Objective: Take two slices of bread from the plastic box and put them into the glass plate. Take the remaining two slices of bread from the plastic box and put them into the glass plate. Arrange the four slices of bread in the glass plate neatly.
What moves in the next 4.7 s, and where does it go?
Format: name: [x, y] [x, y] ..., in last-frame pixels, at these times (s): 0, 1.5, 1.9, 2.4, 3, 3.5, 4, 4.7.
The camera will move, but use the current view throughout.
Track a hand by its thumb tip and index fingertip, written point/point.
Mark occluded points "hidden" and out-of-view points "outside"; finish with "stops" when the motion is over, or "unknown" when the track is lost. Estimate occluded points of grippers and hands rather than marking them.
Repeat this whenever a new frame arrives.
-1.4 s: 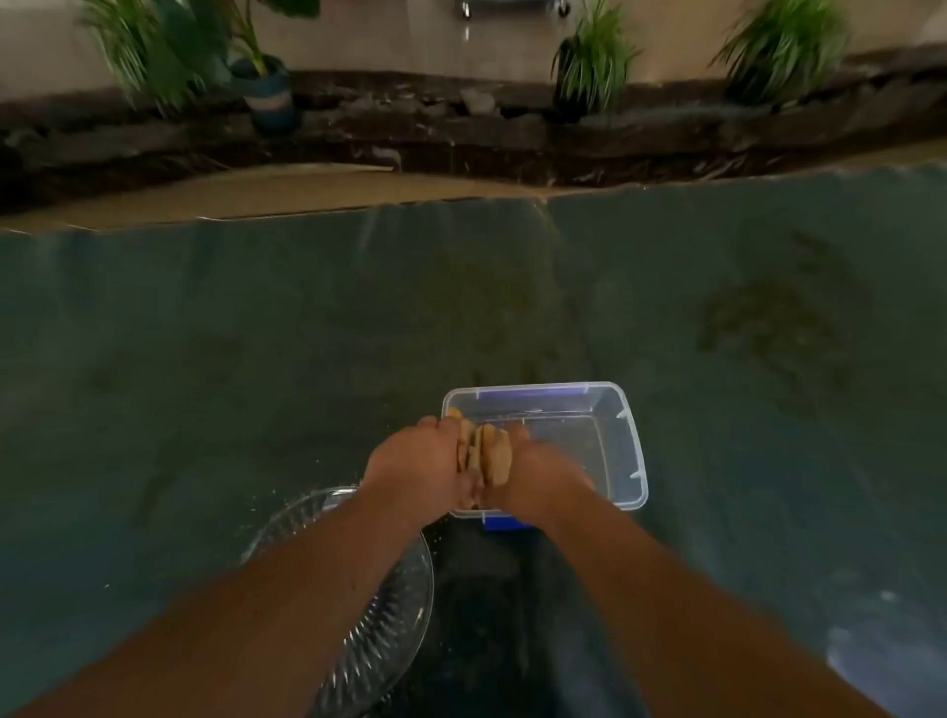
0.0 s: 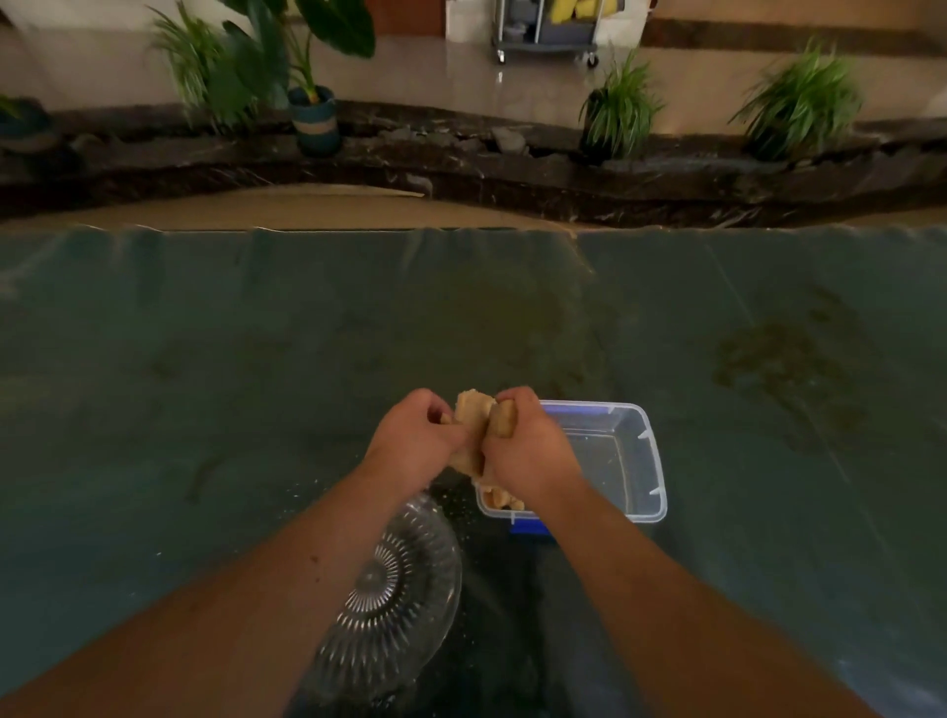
slice of bread: [471, 426] [329, 533] stops
slice of bread: [502, 420] [414, 539] stops
slice of bread: hidden hidden [489, 455] [501, 481] [513, 448] [385, 441] [305, 555] [324, 592]
slice of bread: hidden hidden [505, 461] [530, 458] [529, 456] [435, 445] [396, 540] [404, 587]
left hand: [462, 431]/[452, 422] [433, 460]/[419, 460] [495, 433]/[492, 412] [520, 454]/[490, 436] [523, 435]/[513, 414] [375, 435]/[379, 411] [286, 553]/[292, 525] [321, 568]/[302, 511]
right hand: [492, 437]/[494, 408] [468, 449]/[486, 426] [478, 498]/[499, 432] [526, 472]/[525, 455] [526, 472]/[521, 450] [440, 454]/[443, 421] [401, 558]/[419, 511] [428, 570]/[443, 523]

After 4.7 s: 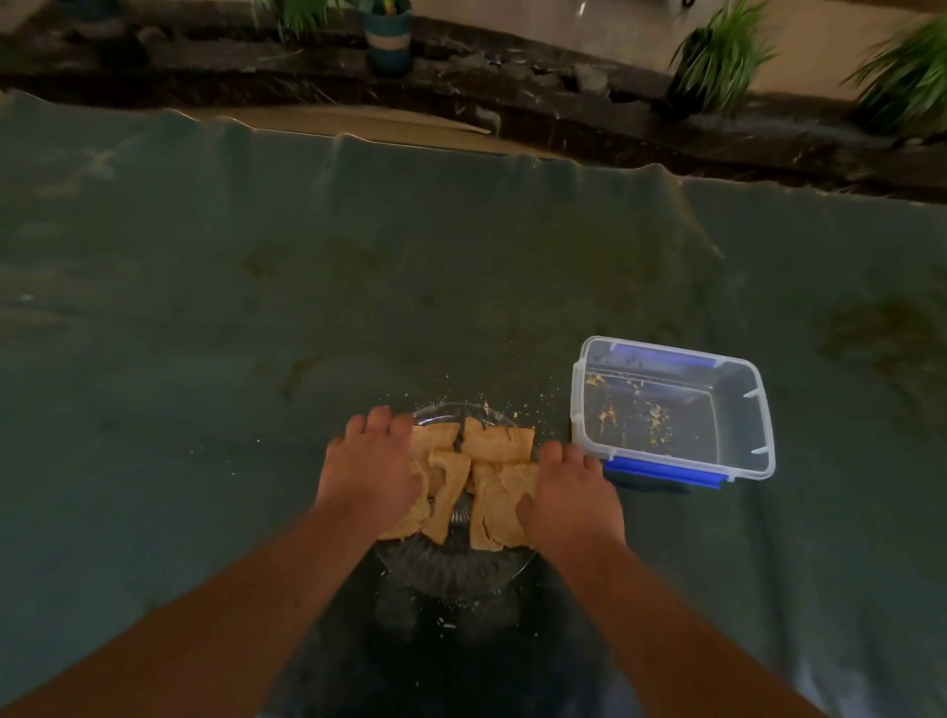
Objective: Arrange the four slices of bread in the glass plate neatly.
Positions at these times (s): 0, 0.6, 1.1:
slice of bread: [425, 497] [426, 520] [423, 549]
slice of bread: [502, 505] [496, 532] [487, 562]
left hand: [423, 475]/[405, 418] [442, 493]/[436, 467] [443, 523]/[432, 485]
right hand: [528, 491]/[543, 450] [503, 485]/[493, 472] [490, 511]/[480, 483]

